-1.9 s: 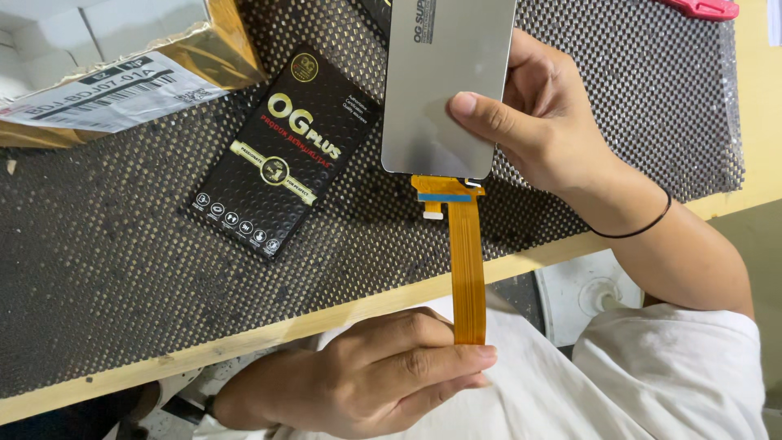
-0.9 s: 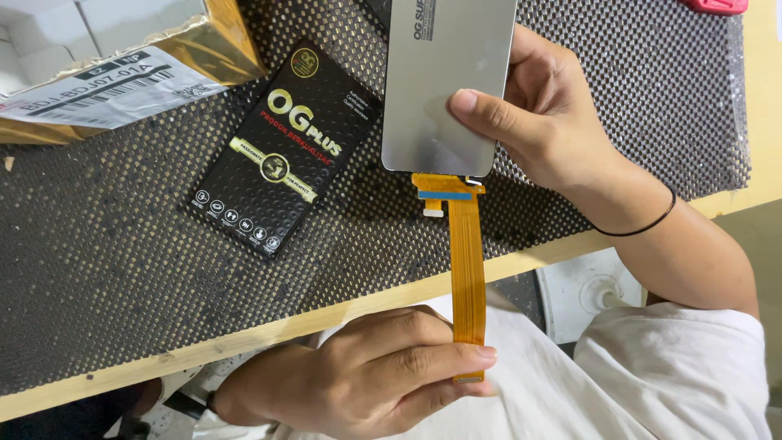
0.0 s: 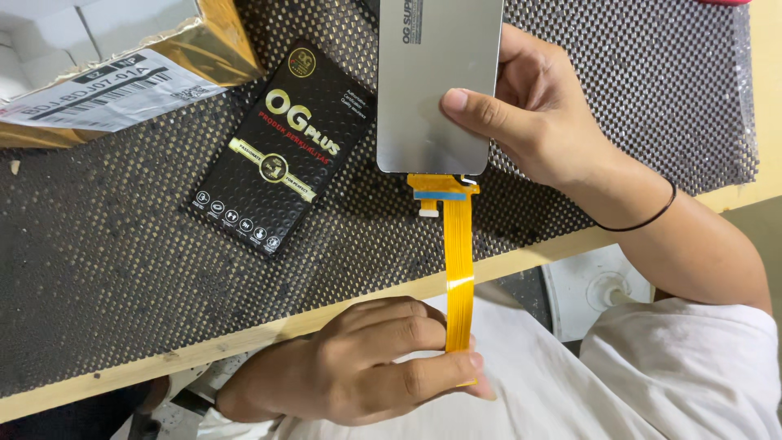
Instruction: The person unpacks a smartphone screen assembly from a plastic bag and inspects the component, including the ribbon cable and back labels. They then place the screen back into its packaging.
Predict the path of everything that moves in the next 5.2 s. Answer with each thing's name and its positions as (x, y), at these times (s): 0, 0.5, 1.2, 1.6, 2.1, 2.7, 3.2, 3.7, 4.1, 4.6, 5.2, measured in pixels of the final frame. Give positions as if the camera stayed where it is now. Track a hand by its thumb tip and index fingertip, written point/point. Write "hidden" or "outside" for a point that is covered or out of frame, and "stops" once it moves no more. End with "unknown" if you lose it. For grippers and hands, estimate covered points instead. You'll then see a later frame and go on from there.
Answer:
smartphone screen assembly with ribbon cable: (437, 68) (441, 66) (456, 60) (463, 60) (449, 84) (444, 95) (446, 98) (445, 99) (432, 78) (389, 111) (401, 118)
left hand: (486, 384)/(483, 366) (485, 424)/(403, 388) (446, 330)/(423, 271) (445, 306)/(433, 285) (477, 385)/(481, 367) (478, 355)/(477, 329) (475, 350)/(477, 329) (469, 343)/(479, 328) (509, 408)/(491, 361) (468, 280)/(511, 359) (371, 251)/(459, 286)
right hand: (448, 98)/(436, 63) (452, 98)/(440, 61) (470, 88)/(462, 55) (479, 78)/(475, 50) (463, 91)/(461, 66) (459, 89)/(457, 44) (459, 87)/(462, 41) (458, 89)/(457, 44) (446, 122)/(448, 103) (498, 169)/(433, 178) (491, 244)/(505, 230)

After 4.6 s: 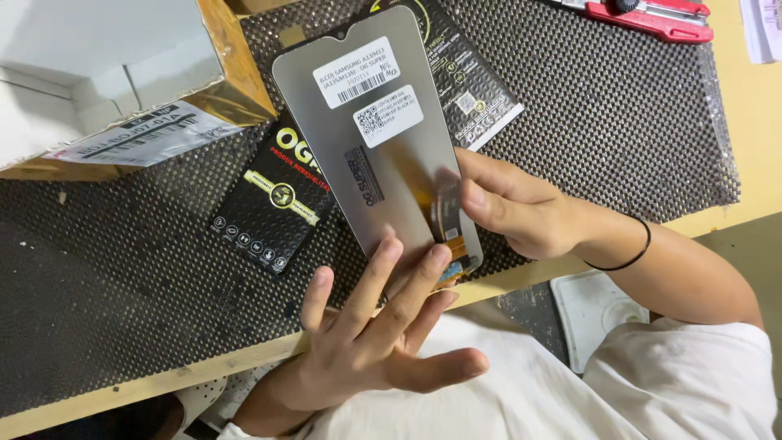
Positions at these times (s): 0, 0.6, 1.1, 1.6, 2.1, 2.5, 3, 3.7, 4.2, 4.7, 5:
smartphone screen assembly with ribbon cable: (378, 152) (389, 156) (389, 161) (381, 241) (388, 273) (387, 273) (386, 273) (392, 255) (398, 257) (392, 267) (390, 266)
left hand: (454, 298)/(480, 364) (367, 271)/(444, 302) (391, 290)/(436, 317) (430, 389)/(423, 349) (430, 392)/(414, 355) (427, 371)/(412, 339) (430, 369)/(412, 337) (439, 362)/(429, 343) (438, 385)/(459, 330) (436, 404)/(442, 325) (436, 399)/(442, 321)
right hand: (469, 198)/(418, 207) (468, 263)/(479, 251) (466, 263)/(448, 244) (470, 309)/(391, 260) (465, 313)/(393, 293) (461, 302)/(395, 296) (460, 302)/(397, 296) (467, 299)/(391, 280) (465, 293)/(392, 285) (462, 309)/(415, 300) (456, 303)/(415, 303)

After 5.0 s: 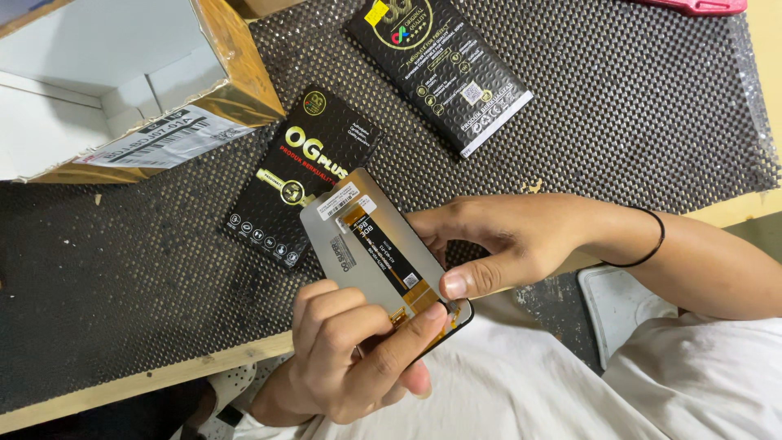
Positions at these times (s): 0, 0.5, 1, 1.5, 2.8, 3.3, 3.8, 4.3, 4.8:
smartphone screen assembly with ribbon cable: (384, 257) (368, 141) (404, 128) (396, 139) (393, 136) (402, 82) (353, 206) (367, 234) (333, 192)
left hand: (428, 387)/(436, 311) (407, 324)/(406, 347) (420, 308)/(341, 301) (415, 300)/(377, 332) (433, 288)/(437, 275) (407, 388)/(393, 383) (419, 294)/(415, 284) (433, 328)/(415, 288) (269, 269)/(280, 239)
right hand: (444, 293)/(411, 294) (459, 221)/(438, 232) (469, 221)/(435, 198) (454, 230)/(427, 205) (445, 230)/(431, 213) (439, 143)/(411, 83) (412, 240)/(356, 209) (425, 272)/(368, 239) (434, 162)/(419, 131)

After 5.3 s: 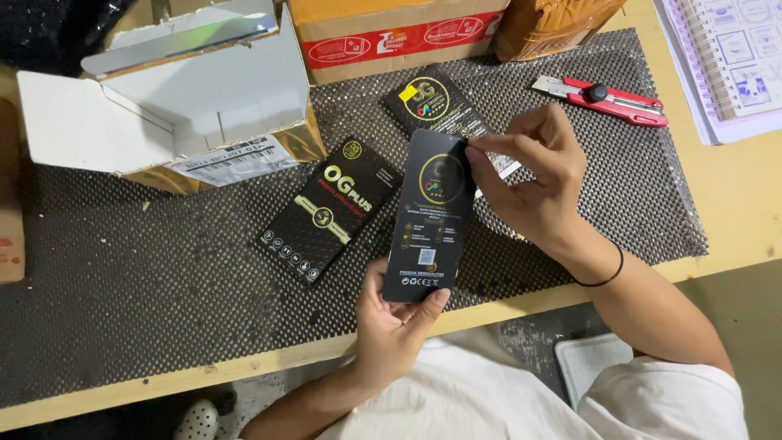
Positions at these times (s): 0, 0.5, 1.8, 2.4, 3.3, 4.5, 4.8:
smartphone screen assembly with ribbon cable: (429, 218) (399, 183) (443, 211) (478, 180) (623, 55) (560, 120) (531, 187)
printed translucent protective film: (429, 218) (511, 221) (524, 279) (540, 272) (608, 163) (573, 162) (542, 167)
left hand: (441, 297)/(406, 265) (425, 272)/(403, 237) (446, 320)/(415, 282) (441, 297)/(419, 249) (572, 125)/(589, 72) (512, 169)/(532, 126) (488, 173)/(518, 168)
right hand: (472, 144)/(476, 139) (577, 151)/(577, 150) (587, 191)/(582, 183) (657, 205)/(649, 197) (687, 181)/(688, 181) (661, 179)/(660, 183) (644, 142)/(642, 149)

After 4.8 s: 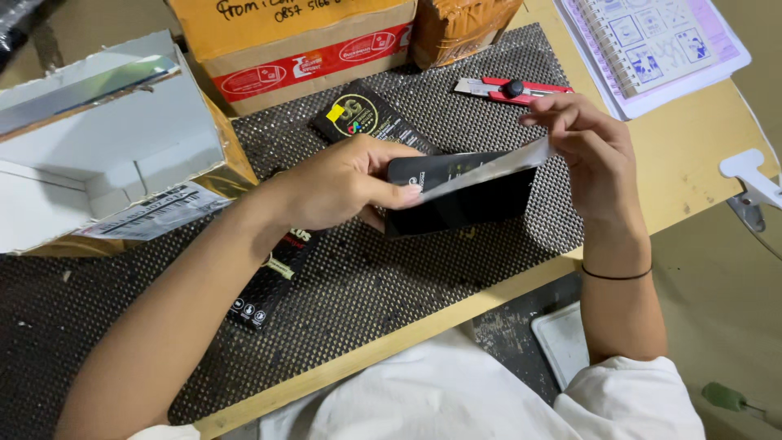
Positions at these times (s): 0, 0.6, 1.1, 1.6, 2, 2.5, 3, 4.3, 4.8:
smartphone screen assembly with ribbon cable: (462, 200) (454, 153) (367, 170) (261, 173) (299, 190) (335, 180) (338, 181) hidden hidden
black OG Plus pouch: (271, 279) (271, 279) (271, 279) (271, 279) (271, 279) (271, 279) (271, 279) (243, 246) outside
printed translucent protective film: (474, 174) (475, 132) (376, 166) (261, 173) (299, 190) (335, 180) (338, 181) hidden hidden
left hand: (418, 195)/(448, 183) (414, 143)/(433, 142) (302, 216)/(338, 195) (234, 227)/(256, 193) (272, 249)/(285, 199) (282, 247)/(302, 204) (276, 256)/(282, 201) (290, 273)/(209, 195) outside
right hand: (558, 137)/(558, 144) (561, 95)/(558, 104) (519, 78)/(517, 86) (286, 263)/(250, 259) (327, 200)/(294, 190) (386, 115)/(357, 92) (375, 126)/(360, 127) (314, 227)/(289, 187) (357, 154)/(339, 110)

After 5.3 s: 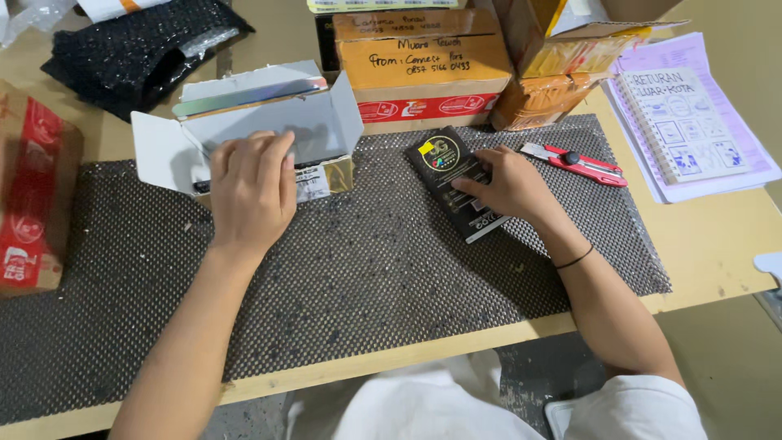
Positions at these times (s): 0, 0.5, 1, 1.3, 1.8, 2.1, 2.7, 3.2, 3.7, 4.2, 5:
black OG Plus pouch: (305, 165) (267, 173) stops
black OG pouch with yellow sticker: (458, 183) (423, 228) (416, 219) (415, 219) (417, 214) (417, 217) (413, 218) (411, 208) (413, 206) (411, 211) (430, 210)
left hand: (289, 154)/(293, 135) (438, 287)/(369, 193) (436, 277)/(379, 204) (430, 280)/(379, 207) (426, 275)/(377, 204) (427, 278)/(378, 204) (425, 278)/(375, 200) (413, 271)/(366, 199) (413, 268)/(367, 196) (427, 285)/(363, 195) (406, 275)/(400, 206)
right hand: (460, 185)/(477, 157) (424, 254)/(413, 213) (418, 248)/(411, 216) (420, 246)/(415, 221) (437, 219)/(435, 164) (437, 221)/(435, 173) (439, 221)/(437, 175) (440, 218)/(446, 175) (440, 216)/(446, 175) (440, 230)/(441, 192) (472, 199)/(466, 214)

